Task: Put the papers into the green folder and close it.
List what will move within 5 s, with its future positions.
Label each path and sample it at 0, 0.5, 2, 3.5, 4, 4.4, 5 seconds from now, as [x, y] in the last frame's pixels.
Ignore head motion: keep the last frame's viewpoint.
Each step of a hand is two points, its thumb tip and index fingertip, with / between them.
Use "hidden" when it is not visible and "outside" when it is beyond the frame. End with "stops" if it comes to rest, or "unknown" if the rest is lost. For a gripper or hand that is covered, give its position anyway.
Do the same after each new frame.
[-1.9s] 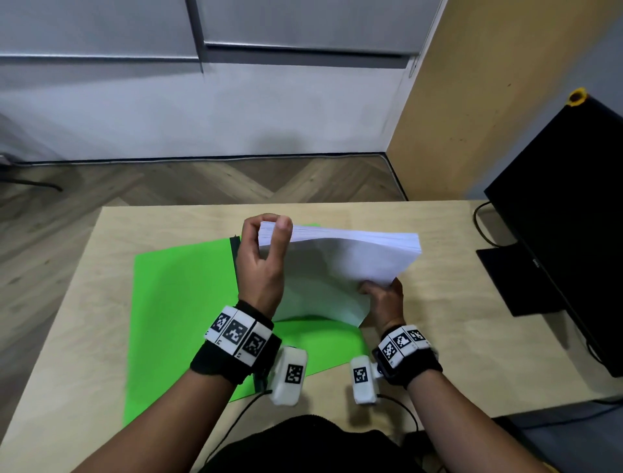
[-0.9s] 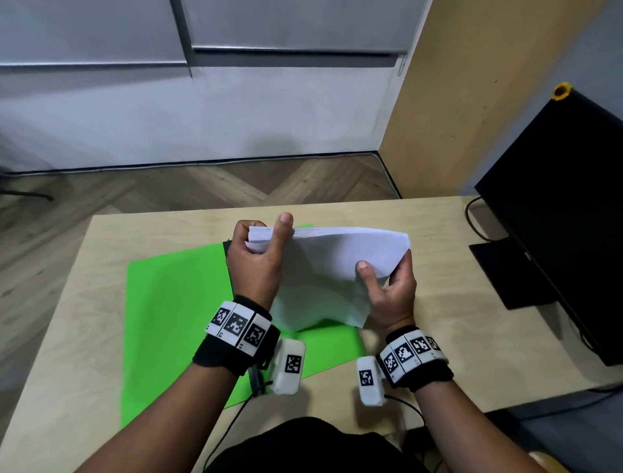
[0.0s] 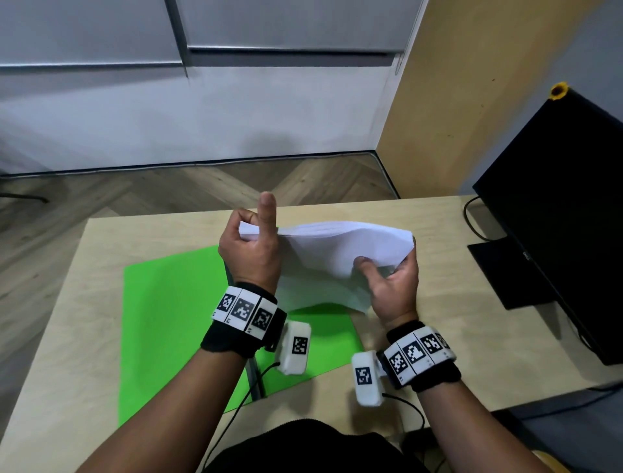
stack of white papers: [326, 263] [327, 264] [317, 268] [322, 344] [325, 297] stops
left hand: [263, 200]/[259, 232] [298, 269]/[275, 240] [292, 284]/[293, 279] [269, 334]/[255, 323] [263, 312]/[261, 304] [257, 307]/[254, 290] [258, 311]/[263, 298]
right hand: [360, 257]/[382, 239] [355, 258]/[373, 241] [360, 283]/[357, 273] [372, 342]/[366, 336] [387, 308]/[390, 300] [373, 308]/[384, 304] [374, 317]/[386, 309]

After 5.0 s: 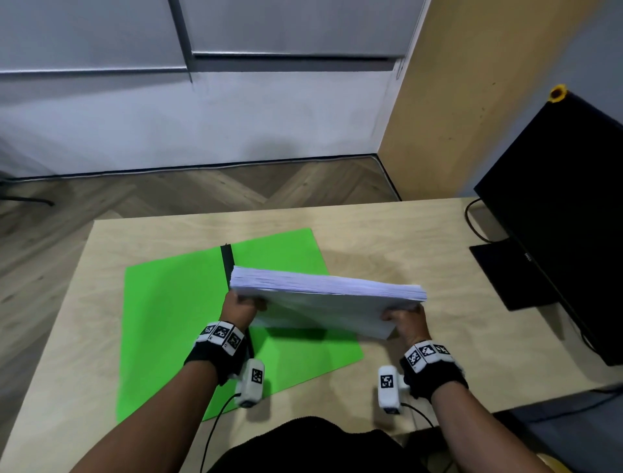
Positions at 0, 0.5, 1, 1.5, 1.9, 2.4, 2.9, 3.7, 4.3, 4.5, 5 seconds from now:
stack of white papers: [326, 301] [324, 293] [351, 289] [330, 282] [325, 287] [298, 299] [293, 301] [289, 304] stops
left hand: [262, 310]/[266, 297] [254, 290]/[257, 287] [274, 279]/[274, 279] [305, 287]/[310, 284] [310, 294]/[304, 296] [280, 297]/[265, 302] [257, 327]/[242, 304] [251, 331]/[238, 315] [258, 330]/[238, 310] [246, 324]/[222, 315] [143, 376]/[102, 406]
right hand: [376, 317]/[388, 309] [380, 312]/[384, 299] [404, 287]/[402, 279] [375, 296]/[368, 289] [361, 305]/[359, 298] [324, 329]/[330, 319] [311, 340]/[316, 339] [347, 344]/[345, 334] [347, 343]/[347, 333] [346, 331]/[355, 317] [303, 363]/[301, 346]

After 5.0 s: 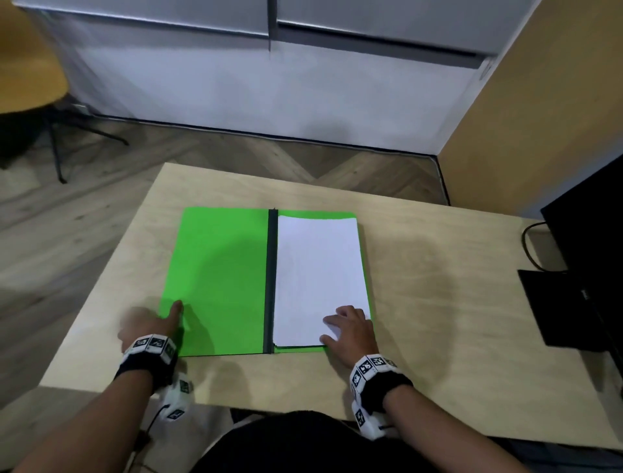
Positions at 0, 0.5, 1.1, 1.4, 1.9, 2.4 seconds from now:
green folder with black spine: [271, 279] [271, 281] [321, 274] [324, 278] [345, 293] [347, 294]
left hand: [183, 305]/[146, 320] [185, 281]/[171, 300] [296, 304]/[279, 300] [299, 310]/[273, 290] [314, 321]/[295, 292] [319, 323]/[297, 297]
right hand: [322, 334]/[323, 319] [326, 328]/[327, 321] [393, 282]/[371, 282] [374, 319]/[375, 297] [377, 333]/[392, 332] [384, 337]/[395, 330]

